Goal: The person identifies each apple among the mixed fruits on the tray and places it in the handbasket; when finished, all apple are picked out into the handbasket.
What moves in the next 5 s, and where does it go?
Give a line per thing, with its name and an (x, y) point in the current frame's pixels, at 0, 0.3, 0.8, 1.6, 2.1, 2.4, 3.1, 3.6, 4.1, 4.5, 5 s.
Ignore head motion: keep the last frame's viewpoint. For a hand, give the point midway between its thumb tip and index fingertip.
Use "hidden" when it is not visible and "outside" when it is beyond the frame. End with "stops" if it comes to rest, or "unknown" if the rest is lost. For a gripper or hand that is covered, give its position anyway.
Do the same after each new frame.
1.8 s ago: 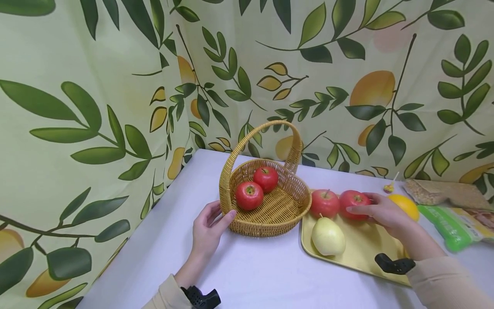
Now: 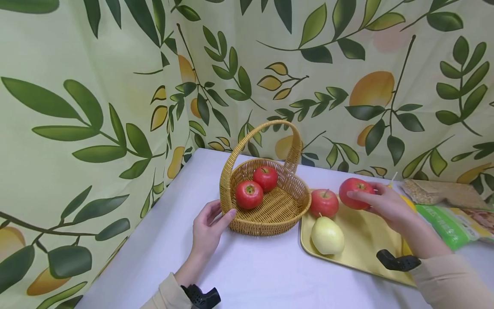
red apple: (356, 193) (355, 189) (348, 181) (332, 177) (322, 178) (315, 180) (303, 181) (295, 184) (290, 186) (287, 189) (285, 192)
right hand: (363, 189) (356, 184) (353, 176) (334, 173) (323, 173) (317, 174) (305, 178) (299, 180) (290, 180) (286, 183) (283, 187)

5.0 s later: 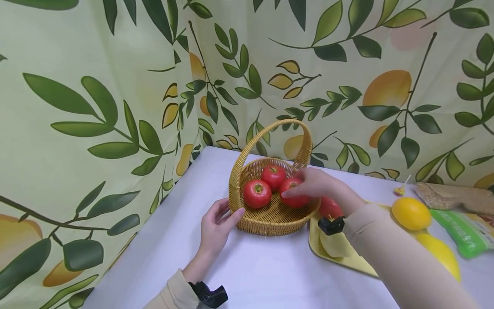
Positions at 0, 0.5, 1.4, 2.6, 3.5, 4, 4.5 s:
right hand: (292, 187) (288, 186) (287, 188) (318, 186) (346, 192) (343, 198) (339, 200)

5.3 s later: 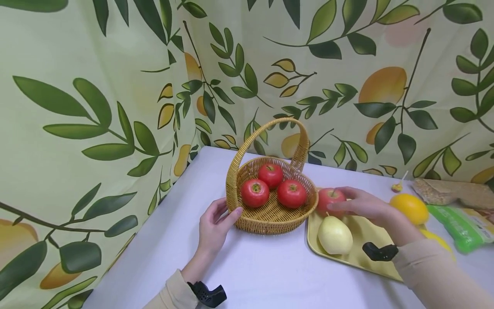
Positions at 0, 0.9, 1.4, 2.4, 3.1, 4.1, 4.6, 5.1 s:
pinkish red apple: (331, 203) (338, 204) (341, 197) (336, 183) (324, 180) (306, 187) (295, 192) (287, 198)
right hand: (335, 200) (344, 201) (348, 192) (340, 178) (330, 176) (310, 183) (299, 188) (288, 192)

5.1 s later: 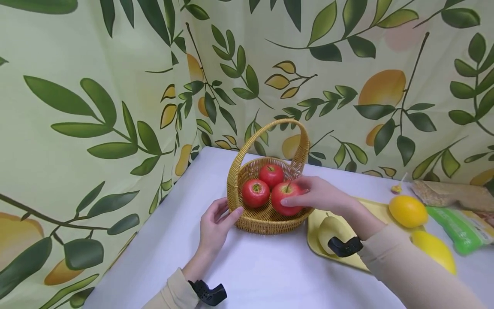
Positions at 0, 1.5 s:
pinkish red apple: (287, 198) (275, 209)
right hand: (289, 193) (272, 207)

